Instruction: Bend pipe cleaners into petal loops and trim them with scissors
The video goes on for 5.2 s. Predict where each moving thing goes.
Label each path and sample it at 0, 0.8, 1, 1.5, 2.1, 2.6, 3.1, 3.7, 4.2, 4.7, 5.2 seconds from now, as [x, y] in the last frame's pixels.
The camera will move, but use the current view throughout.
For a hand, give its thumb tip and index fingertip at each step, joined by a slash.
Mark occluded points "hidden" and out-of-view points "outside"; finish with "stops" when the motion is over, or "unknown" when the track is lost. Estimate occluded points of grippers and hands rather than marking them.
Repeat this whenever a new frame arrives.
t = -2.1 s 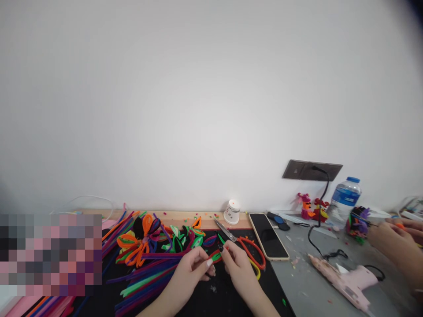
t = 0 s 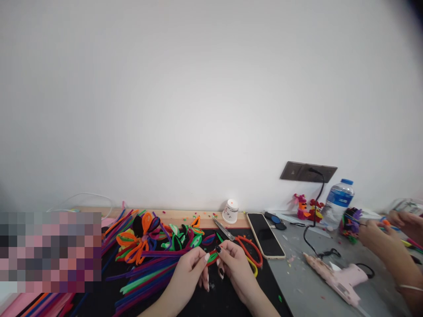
purple and magenta pipe cleaner bunch: hidden hidden hidden hidden hidden hidden [189, 253] [194, 259] [193, 267] [187, 300] [187, 301]
left hand: [211, 253]/[207, 267] [210, 254]/[208, 267] [213, 255]/[209, 268] [213, 256]/[211, 269] [213, 256]/[208, 274] [209, 256]/[197, 275] [182, 253]/[182, 251] [188, 263]/[192, 263] [196, 274]/[205, 261] [205, 274]/[205, 287] [205, 273]/[205, 285]
right hand: [218, 246]/[219, 254] [217, 248]/[222, 260] [218, 250]/[223, 261] [218, 251]/[223, 261] [218, 251]/[221, 266] [219, 249]/[224, 266] [226, 243]/[220, 240] [213, 261]/[211, 263] [210, 260]/[214, 279] [209, 263]/[211, 277] [210, 263]/[210, 277]

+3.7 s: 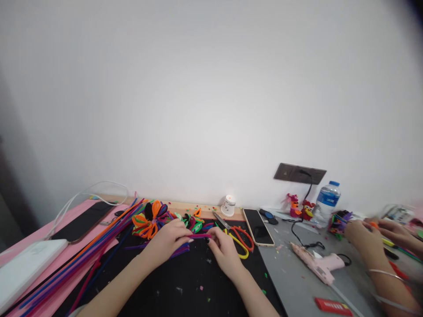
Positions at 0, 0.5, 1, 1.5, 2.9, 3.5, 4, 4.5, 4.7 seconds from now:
purple and magenta pipe cleaner bunch: [196, 236] [195, 242] [189, 265] [189, 267] [184, 270] stops
left hand: [192, 237]/[194, 239] [198, 245]/[205, 238] [205, 245]/[204, 257] [205, 246]/[204, 256] [205, 261]/[203, 271] [203, 254]/[201, 266] [203, 262]/[197, 274] [203, 249]/[198, 260] [203, 251]/[199, 263]
right hand: [211, 237]/[209, 240] [209, 237]/[211, 251] [208, 239]/[209, 250] [209, 240]/[208, 251] [205, 248]/[211, 257] [203, 246]/[205, 257] [200, 250]/[206, 260] [208, 236]/[211, 250] [203, 243]/[208, 254]

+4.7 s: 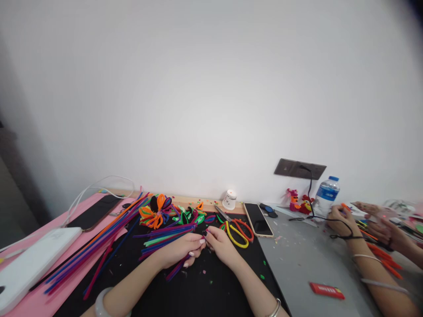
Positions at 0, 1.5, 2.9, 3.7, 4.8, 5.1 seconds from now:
right hand: [206, 232]/[210, 242] [212, 230]/[212, 232] [212, 228]/[213, 237] [210, 228]/[208, 233] [211, 225]/[211, 233] [211, 225]/[213, 234]

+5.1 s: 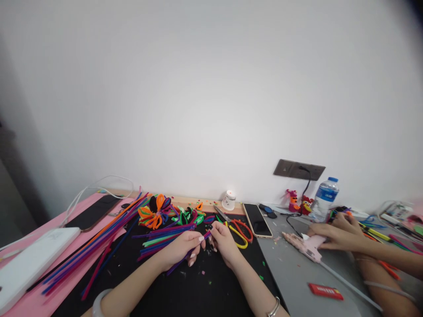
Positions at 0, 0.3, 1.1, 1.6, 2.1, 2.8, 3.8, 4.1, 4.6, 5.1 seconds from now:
purple and magenta pipe cleaner bunch: [191, 252] [191, 251] [191, 251] [191, 252] [192, 257] [202, 244] [191, 237] [191, 237] [190, 238] [188, 240]
left hand: [205, 237]/[205, 248] [205, 237]/[205, 248] [205, 237]/[205, 249] [205, 238]/[205, 249] [205, 239]/[206, 251] [208, 243]/[207, 252] [197, 223]/[198, 228] [200, 227]/[197, 227] [198, 233]/[195, 223] [195, 234]/[194, 222]
right hand: [210, 226]/[212, 235] [209, 226]/[212, 233] [209, 226]/[213, 234] [210, 225]/[212, 233] [205, 232]/[207, 245] [213, 225]/[216, 236] [203, 238]/[200, 243] [198, 244]/[195, 250] [192, 252]/[190, 254] [190, 259]/[187, 252]

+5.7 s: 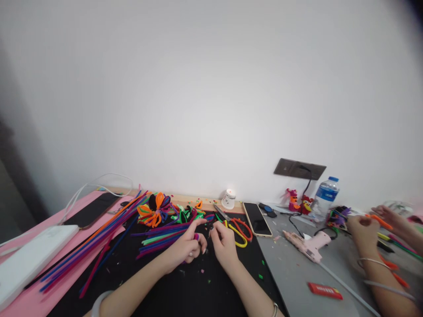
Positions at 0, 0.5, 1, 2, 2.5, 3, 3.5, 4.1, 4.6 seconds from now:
purple and magenta pipe cleaner bunch: [198, 237] [197, 244] [196, 242] [197, 244] [204, 232] [204, 230] [203, 231] [206, 221] [213, 229]
left hand: [197, 250]/[206, 220] [196, 263]/[204, 227] [196, 257]/[204, 225] [204, 231]/[210, 233] [206, 235]/[212, 237] [203, 234]/[207, 239] [203, 233]/[209, 231] [196, 226]/[200, 223] [201, 233]/[204, 229]
right hand: [212, 227]/[212, 239] [199, 242]/[197, 254] [198, 242]/[198, 253] [202, 236]/[197, 244] [208, 230]/[207, 241] [209, 229]/[211, 235] [205, 229]/[206, 236] [219, 221]/[217, 221] [220, 221]/[219, 219]

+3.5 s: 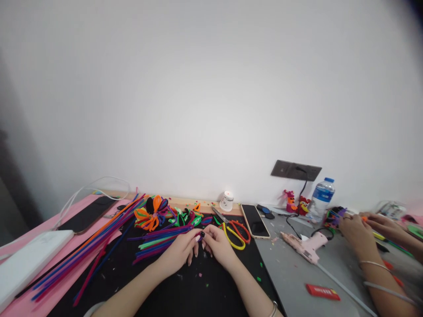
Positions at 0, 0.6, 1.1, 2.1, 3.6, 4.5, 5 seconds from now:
purple and magenta pipe cleaner bunch: [201, 234] [204, 224] [211, 232] [206, 240] [203, 233] [204, 234] [203, 226]
left hand: [200, 236]/[206, 234] [193, 229]/[197, 226] [198, 237]/[202, 232] [204, 253]/[207, 251] [197, 234]/[201, 232] [201, 236]/[206, 240] [195, 231]/[197, 242]
right hand: [203, 232]/[203, 239] [216, 223]/[215, 223] [218, 223]/[217, 222] [212, 227]/[208, 225] [211, 230]/[208, 231] [210, 230]/[210, 230] [212, 224]/[213, 226]

